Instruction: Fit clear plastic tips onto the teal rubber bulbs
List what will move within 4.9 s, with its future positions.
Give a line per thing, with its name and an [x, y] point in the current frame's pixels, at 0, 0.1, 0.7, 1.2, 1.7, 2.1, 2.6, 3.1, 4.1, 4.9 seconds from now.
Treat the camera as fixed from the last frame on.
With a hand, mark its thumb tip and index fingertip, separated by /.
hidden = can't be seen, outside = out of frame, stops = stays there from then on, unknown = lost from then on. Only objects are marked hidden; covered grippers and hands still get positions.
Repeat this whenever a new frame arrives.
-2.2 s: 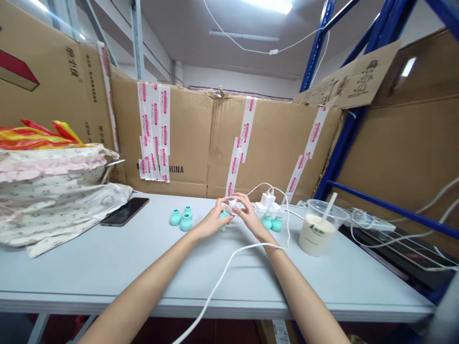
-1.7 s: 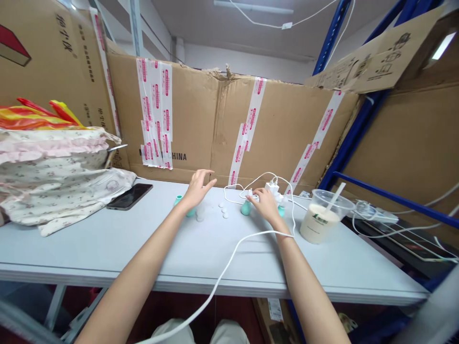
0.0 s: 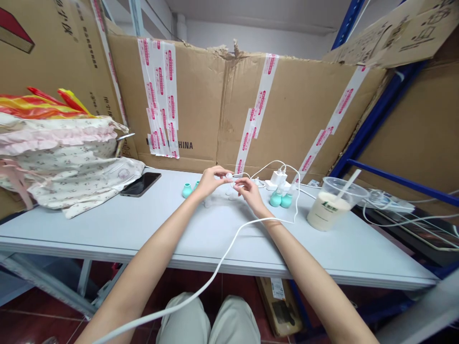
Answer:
small white nozzle tip: [229, 177] [223, 169] [221, 172] [221, 180] [217, 173] [218, 173] [226, 177] [228, 175] [234, 177] [241, 174]
left hand: [233, 180]/[233, 174] [228, 174]/[227, 168] [225, 177]/[224, 173] [226, 186]/[224, 181] [221, 177]/[220, 172] [221, 178]/[219, 173] [227, 180]/[228, 176] [228, 176]/[227, 174] [230, 177]/[236, 176] [231, 174]/[229, 163]
right hand: [234, 187]/[234, 185] [228, 193]/[227, 191] [225, 195]/[225, 195] [229, 195]/[228, 196] [223, 192]/[221, 192] [224, 184]/[223, 186] [228, 176]/[230, 173] [231, 174]/[231, 175] [235, 177]/[232, 176] [239, 175]/[238, 176]

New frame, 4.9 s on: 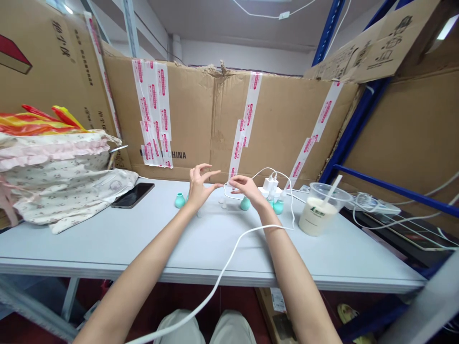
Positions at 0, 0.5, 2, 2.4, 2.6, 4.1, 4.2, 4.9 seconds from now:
small white nozzle tip: [230, 183] [234, 207] [236, 213] [236, 213] [236, 213] hidden hidden hidden
clear plastic tip tube: [201, 209] [201, 209] [206, 209] [210, 198] [210, 194] [215, 187] stops
left hand: [221, 182]/[219, 172] [212, 200]/[213, 191] [207, 211]/[208, 206] [211, 204]/[214, 199] [210, 200]/[213, 195] [217, 190]/[220, 187] [217, 189]/[219, 186] [216, 180]/[221, 181]
right hand: [229, 183]/[228, 184] [237, 217]/[235, 211] [249, 196]/[252, 190] [248, 186]/[256, 177] [229, 193]/[229, 189] [217, 189]/[215, 187] [216, 190]/[216, 186] [219, 187]/[219, 180]

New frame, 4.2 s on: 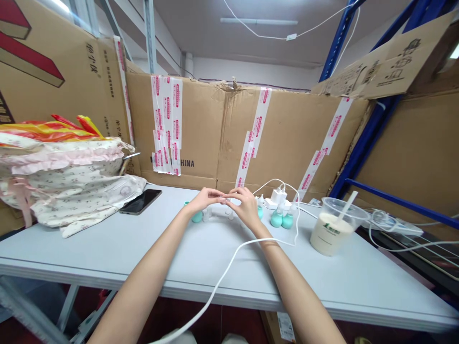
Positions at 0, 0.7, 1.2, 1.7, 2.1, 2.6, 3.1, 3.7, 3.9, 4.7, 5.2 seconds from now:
teal rubber bulb: [186, 205] [186, 205] [186, 205] [186, 205] [186, 205] [186, 205] [186, 205] [186, 205] [186, 205] [186, 205] [190, 191]
small white nozzle tip: hidden hidden hidden hidden [240, 225] [237, 197] [235, 195] [236, 200] [236, 201] [240, 195] [237, 197]
clear plastic tip tube: [223, 198] [224, 196] [228, 196] [224, 192] [226, 195] [230, 201] [230, 197] [231, 200] [231, 201] [234, 193] [232, 194]
left hand: [225, 200]/[227, 197] [224, 190]/[229, 191] [228, 191]/[229, 195] [223, 187]/[225, 191] [230, 194]/[229, 196] [235, 204]/[235, 203] [233, 200]/[231, 198] [231, 201]/[233, 201] [231, 203]/[233, 203] [199, 202]/[193, 188] [192, 188]/[189, 185]
right hand: [225, 200]/[224, 196] [228, 198]/[228, 191] [232, 197]/[230, 192] [235, 195]/[234, 187] [243, 226]/[240, 222] [237, 199]/[237, 195] [236, 194]/[237, 192] [235, 198]/[236, 201] [234, 201]/[236, 203] [238, 194]/[235, 191] [238, 194]/[234, 192]

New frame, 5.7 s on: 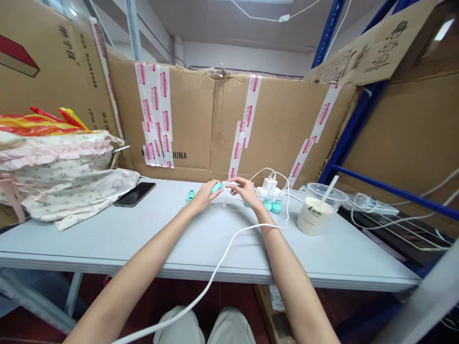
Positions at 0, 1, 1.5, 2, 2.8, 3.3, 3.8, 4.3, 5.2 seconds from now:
teal rubber bulb: [216, 188] [217, 199] [218, 193] [216, 183] [247, 202] [257, 210] stops
small white nozzle tip: [231, 183] [226, 198] [227, 192] [218, 166] [250, 187] [260, 196] stops
clear plastic tip tube: [225, 183] [222, 198] [223, 192] [217, 173] [249, 193] [258, 201] stops
small white nozzle tip: hidden hidden hidden hidden [222, 206] [222, 206] [222, 206] [221, 204] [217, 191]
left hand: [223, 189]/[223, 185] [222, 203]/[223, 198] [225, 196]/[225, 185] unknown
right hand: [229, 185]/[227, 182] [222, 197]/[220, 199] [224, 191]/[221, 189] [215, 189]/[216, 176] [242, 205]/[245, 198] [255, 211]/[260, 206] [243, 219]/[245, 216] [225, 203]/[223, 204] [219, 191]/[219, 191]

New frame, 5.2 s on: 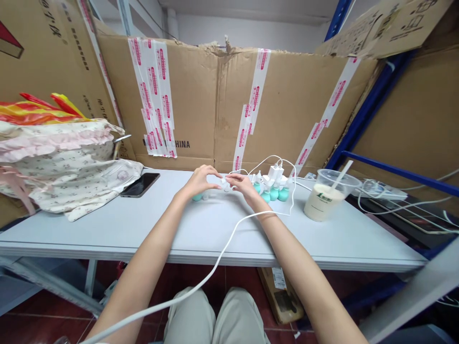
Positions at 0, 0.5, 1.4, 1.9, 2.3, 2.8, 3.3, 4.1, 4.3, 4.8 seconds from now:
small white nozzle tip: [224, 180] hidden hidden hidden hidden hidden [228, 191] [229, 192] [228, 191] [235, 174]
clear plastic tip tube: [207, 196] [206, 192] [220, 177] [220, 177] [223, 175] [221, 174] [216, 174] [218, 177] [217, 176] [225, 180]
left hand: [221, 187]/[220, 180] [210, 195]/[208, 191] [219, 181]/[220, 172] [222, 181]/[221, 170] [223, 180]/[225, 168] [218, 169]/[220, 167] [215, 167]/[219, 166] [217, 169]/[222, 167] [216, 168]/[222, 167] [228, 179]/[228, 173]
right hand: [226, 180]/[226, 179] [223, 192]/[224, 190] [225, 177]/[224, 177] [223, 179]/[223, 177] [226, 178]/[225, 175] [228, 179]/[227, 173] [234, 195]/[229, 192] [234, 195]/[229, 192] [234, 195]/[229, 192] [233, 176]/[233, 174]

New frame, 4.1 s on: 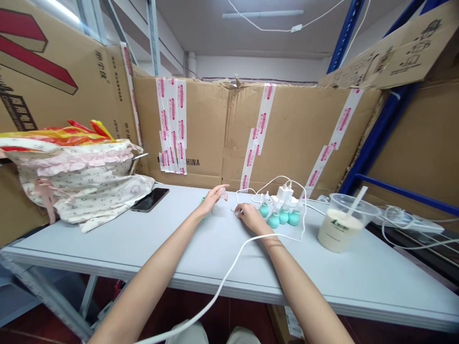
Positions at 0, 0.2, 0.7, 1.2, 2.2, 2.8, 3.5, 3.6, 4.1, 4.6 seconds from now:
teal rubber bulb: [205, 214] [205, 214] [205, 214] [205, 214] [205, 214] [217, 205] [232, 193] [237, 193] [229, 199] [231, 201]
small white nozzle tip: [235, 211] [235, 211] [242, 194] [239, 195] [239, 206] [242, 193] [245, 194] [249, 193] [245, 194] [244, 199]
clear plastic tip tube: [224, 196] [224, 195] [232, 199] [230, 197] [235, 206] [238, 194] [240, 195] [244, 193] [240, 194] [239, 199]
left hand: [224, 188]/[229, 186] [223, 187]/[229, 186] [234, 199]/[235, 192] [236, 201]/[234, 196] [235, 209]/[235, 210] [223, 202]/[219, 190] [230, 195]/[235, 191] [235, 193]/[238, 188] [238, 199]/[237, 198] [238, 203]/[235, 202]
right hand: [240, 215]/[236, 212] [240, 215]/[236, 212] [240, 196]/[240, 193] [239, 195]/[239, 194] [237, 206]/[242, 210] [240, 195]/[240, 190] [245, 194]/[245, 194] [248, 192]/[248, 193] [245, 193]/[245, 193] [242, 198]/[240, 199]

